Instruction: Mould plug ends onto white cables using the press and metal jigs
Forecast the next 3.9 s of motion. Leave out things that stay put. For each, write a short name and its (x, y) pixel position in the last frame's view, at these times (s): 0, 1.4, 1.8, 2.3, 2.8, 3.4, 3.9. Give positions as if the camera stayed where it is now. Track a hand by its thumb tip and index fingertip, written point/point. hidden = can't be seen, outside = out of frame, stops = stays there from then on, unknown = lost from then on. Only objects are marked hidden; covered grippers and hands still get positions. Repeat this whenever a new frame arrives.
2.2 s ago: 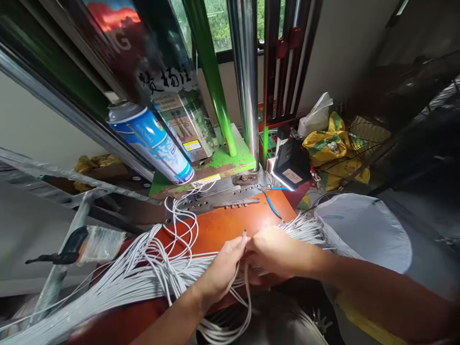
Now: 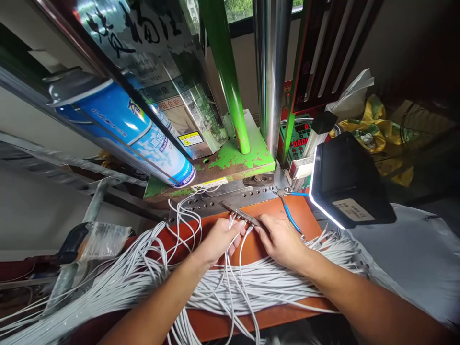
metal jig bar: (242, 215) (240, 216) (241, 218) (239, 218) (239, 218) (236, 221) (232, 222)
left hand: (247, 221)/(243, 235) (232, 219)/(230, 229) (241, 221)/(236, 232) (240, 218)/(235, 231) (227, 219)/(223, 230) (230, 217)/(227, 229) (228, 219)/(226, 232)

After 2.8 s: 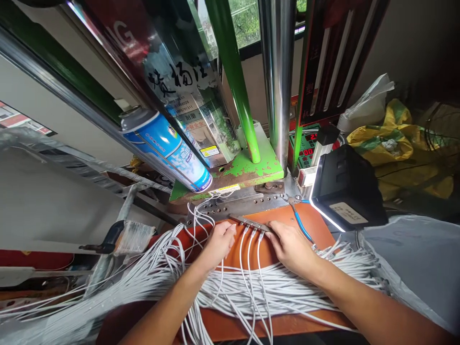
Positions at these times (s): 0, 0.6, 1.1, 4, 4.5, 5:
metal jig bar: (251, 223) (248, 226) (246, 226) (255, 233) stops
metal jig bar: hidden hidden hidden hidden (248, 182) (246, 213)
bunch of four white cables: (244, 255) (243, 257) (244, 258) (255, 262) stops
bunch of four white cables: (199, 215) (199, 215) (199, 215) (223, 194) (234, 217) (232, 250)
left hand: (239, 224)/(236, 234) (242, 221)/(240, 234) (240, 224)/(239, 236) (228, 179)/(231, 190) (235, 211)/(241, 222) (226, 258)/(241, 271)
right hand: (269, 232)/(268, 237) (266, 240)/(266, 244) (264, 239)/(261, 234) (242, 164)/(243, 158) (261, 180)/(260, 183) (268, 209)/(266, 212)

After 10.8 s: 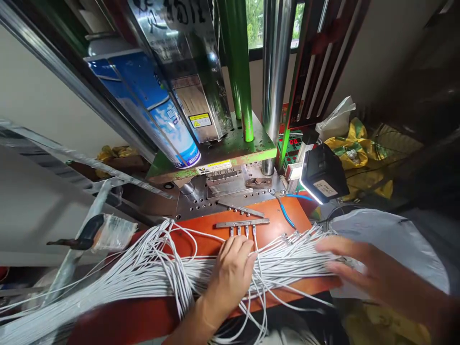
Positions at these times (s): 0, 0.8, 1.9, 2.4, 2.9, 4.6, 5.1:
metal jig bar: (242, 223) (240, 225) (238, 186) hidden hidden hidden hidden
bunch of four white cables: (243, 251) (243, 256) (242, 217) (228, 195) (233, 193) (234, 200) (234, 200)
left hand: (252, 254)/(256, 247) (254, 240)/(255, 248) (254, 244)/(252, 245) (232, 190)/(229, 198) (223, 183)/(229, 178) (158, 315)/(162, 287) (161, 317)/(162, 286)
right hand: (327, 266)/(317, 250) (262, 234)/(259, 238) (258, 188)/(253, 189) unknown

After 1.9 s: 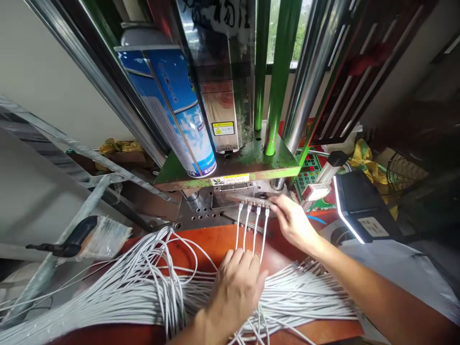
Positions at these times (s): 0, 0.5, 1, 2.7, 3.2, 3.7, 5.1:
bunch of four white cables: (250, 235) (235, 207) (241, 206) (242, 217) stops
left hand: (262, 270)/(260, 270) (242, 204)/(238, 212) (234, 196)/(240, 191) outside/(152, 312) outside/(154, 311) (247, 341)/(257, 342) outside

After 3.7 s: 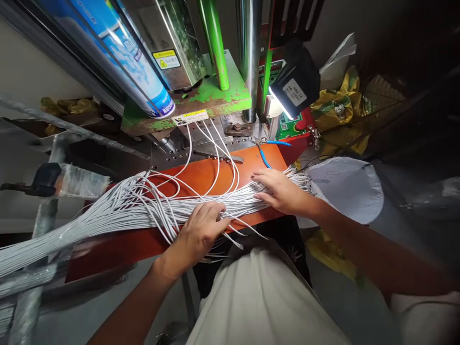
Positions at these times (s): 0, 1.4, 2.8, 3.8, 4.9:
bunch of four white cables: hidden hidden (231, 199) (230, 192) (221, 179)
left hand: (221, 223)/(229, 223) (117, 315)/(127, 297) (236, 189)/(239, 204) (240, 181)/(241, 192) (232, 160)/(231, 166)
right hand: (256, 194)/(251, 182) (228, 195)/(232, 197) unknown

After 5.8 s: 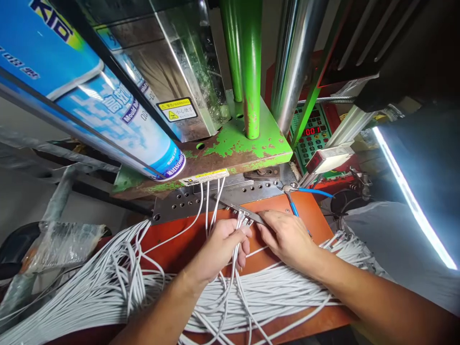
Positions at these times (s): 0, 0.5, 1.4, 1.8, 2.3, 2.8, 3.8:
metal jig bar: (244, 212) (246, 211) (243, 214) (245, 210) (242, 220) (239, 220) (250, 230)
bunch of four white cables: (237, 249) (227, 246) (231, 250) (229, 247) (228, 253) (226, 254) (228, 259)
left hand: (253, 230)/(250, 237) (238, 216)/(239, 223) (239, 217)/(239, 226) (232, 217)/(232, 225) (237, 216)/(235, 227) (231, 215)/(223, 227) (233, 213)/(223, 226)
right hand: (261, 225)/(262, 232) (263, 221)/(263, 227) (262, 224)/(258, 224) (263, 221)/(259, 222) (261, 230)/(262, 237) (261, 225)/(259, 227) (261, 234)/(264, 239)

